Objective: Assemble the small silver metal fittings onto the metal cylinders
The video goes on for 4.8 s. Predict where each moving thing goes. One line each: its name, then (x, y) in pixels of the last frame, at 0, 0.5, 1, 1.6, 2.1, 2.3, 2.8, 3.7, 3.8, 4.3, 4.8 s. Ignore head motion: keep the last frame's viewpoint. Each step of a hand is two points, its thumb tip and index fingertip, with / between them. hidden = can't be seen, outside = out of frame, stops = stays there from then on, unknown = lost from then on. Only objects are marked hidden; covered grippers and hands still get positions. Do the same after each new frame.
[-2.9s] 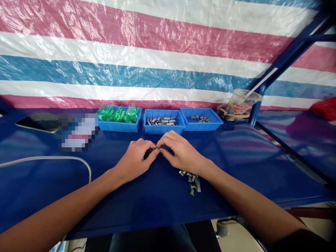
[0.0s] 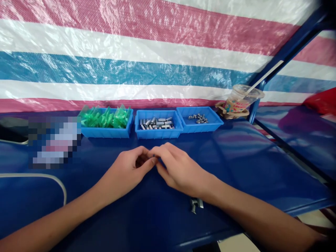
small silver screw fitting: (163, 157) (152, 160) (152, 159) (166, 136) hidden hidden hidden hidden hidden hidden hidden
silver metal cylinder: (177, 163) (177, 163) (177, 163) (177, 163) (178, 163) (173, 162) (152, 165) (150, 160) (148, 159) hidden hidden
left hand: (156, 160)/(153, 164) (146, 162)/(150, 159) (149, 158)/(150, 161) (149, 165)/(153, 153) (175, 164)/(174, 162) (161, 165)/(161, 161) (154, 164)/(152, 163) (150, 160)/(150, 164) (149, 161)/(148, 162) (164, 192)/(179, 176) (165, 181)/(169, 172)
right hand: (158, 163)/(149, 159) (155, 163)/(152, 162) (157, 160)/(152, 160) (172, 135)/(170, 134) (178, 127)/(178, 116) (173, 133)/(170, 124) (165, 143)/(162, 141) (154, 165)/(150, 159) (154, 165)/(150, 160) (166, 135)/(163, 121) (163, 140)/(160, 134)

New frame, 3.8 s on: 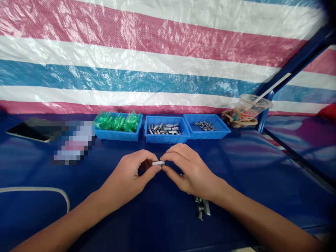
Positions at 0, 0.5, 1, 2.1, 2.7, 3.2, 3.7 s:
small silver screw fitting: hidden hidden (175, 178) (161, 162) (160, 161) (194, 125) hidden
left hand: (159, 165)/(158, 166) (172, 197)/(188, 182) (174, 186)/(177, 178) (161, 169)/(162, 163) (156, 164)/(159, 161) (168, 137)/(172, 135) (165, 213)/(175, 222)
right hand: (164, 168)/(160, 164) (175, 141)/(173, 128) (173, 146)/(170, 139) (165, 164)/(164, 165) (164, 161)/(162, 164) (195, 129)/(195, 128) (178, 142)/(176, 138)

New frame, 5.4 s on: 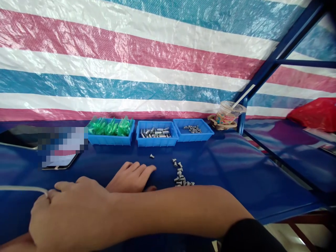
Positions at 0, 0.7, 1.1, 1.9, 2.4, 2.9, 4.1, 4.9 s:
white cable: (45, 191) (66, 178) stops
small silver screw fitting: (152, 156) (151, 154) (151, 152) (153, 159) (164, 142) hidden hidden hidden
small silver screw fitting: hidden hidden hidden hidden (177, 180) (177, 179) (156, 154) (177, 131)
left hand: (151, 180)/(153, 168) (152, 155)/(153, 152) (150, 155)/(152, 153) (153, 159)/(151, 159) (156, 166)/(157, 158) (168, 195)/(176, 183) (153, 154)/(156, 160) (159, 167)/(164, 162)
right hand: (39, 237)/(40, 224) (139, 157)/(136, 156) (156, 155)/(153, 156) (156, 155)/(156, 164) (167, 144)/(163, 143) (178, 132)/(176, 126) (158, 156)/(156, 156) (180, 134)/(177, 132)

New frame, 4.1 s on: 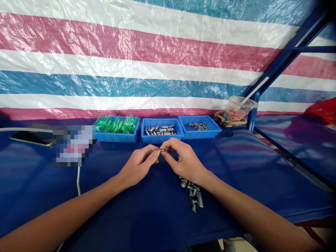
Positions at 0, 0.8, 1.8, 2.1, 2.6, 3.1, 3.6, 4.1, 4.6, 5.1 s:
small silver screw fitting: (161, 150) (182, 128) hidden hidden hidden hidden hidden hidden hidden hidden
small silver screw fitting: hidden hidden hidden hidden (157, 155) (150, 152) (157, 157) (157, 154) (159, 152) (159, 151)
left hand: (158, 151)/(162, 157) (164, 164)/(169, 159) (160, 161)/(166, 159) (157, 156)/(163, 151) (157, 157)/(160, 154) (149, 152)/(150, 152) (155, 159)/(156, 157) (155, 156)/(156, 155) (158, 152)/(159, 157) (157, 156)/(160, 149)
right hand: (164, 153)/(161, 153) (186, 131)/(183, 129) (169, 144)/(167, 143) (159, 155)/(159, 157) (161, 156)/(159, 160) (160, 154)/(159, 158) (160, 156)/(162, 164) (161, 156)/(157, 158) (162, 155)/(157, 154) (161, 152)/(160, 154)

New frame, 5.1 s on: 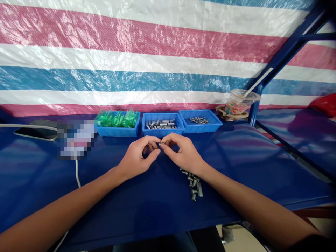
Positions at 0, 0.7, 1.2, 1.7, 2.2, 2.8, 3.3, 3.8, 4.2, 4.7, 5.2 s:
small silver screw fitting: hidden hidden (185, 171) (173, 156) (161, 143) (160, 144) (160, 144) (185, 119) hidden hidden hidden
left hand: (158, 149)/(161, 143) (158, 148)/(161, 142) (177, 176)/(183, 171) (172, 166)/(170, 167) (160, 146)/(161, 143) (161, 146)/(162, 142) (160, 146)/(161, 144) (161, 148)/(157, 150) (161, 148)/(157, 152) (163, 146)/(160, 148) (160, 143)/(159, 142)
right hand: (162, 145)/(161, 147) (164, 145)/(164, 150) (179, 125)/(182, 119) (171, 135)/(169, 133) (164, 142)/(161, 141) (162, 143)/(163, 151) (165, 146)/(163, 145) (186, 122)/(184, 119) (179, 150)/(177, 150) (165, 147)/(161, 148) (170, 133)/(167, 123)

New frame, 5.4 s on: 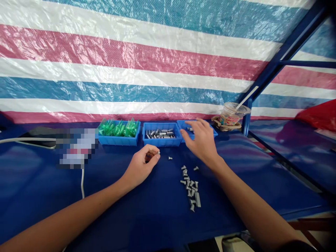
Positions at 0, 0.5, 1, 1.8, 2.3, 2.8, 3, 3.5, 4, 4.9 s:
small silver screw fitting: (170, 158) (157, 152) (159, 153) (159, 154) hidden hidden hidden hidden hidden hidden
small silver screw fitting: hidden hidden hidden hidden (179, 165) (171, 160) (162, 154) stops
left hand: (159, 154)/(159, 153) (158, 156)/(158, 148) (161, 155)/(162, 153) (158, 157)/(160, 151) (164, 166)/(166, 165) (164, 164)/(166, 165) (161, 157)/(161, 157) (161, 153)/(163, 164) (159, 154)/(160, 150) (159, 156)/(160, 149)
right hand: (182, 131)/(184, 123) (158, 154)/(157, 160) (161, 152)/(161, 155) (161, 153)/(161, 158) (194, 126)/(192, 123) (174, 161)/(169, 164) (164, 155)/(160, 159) (164, 154)/(157, 154) (162, 152)/(159, 159) (163, 151)/(163, 154)

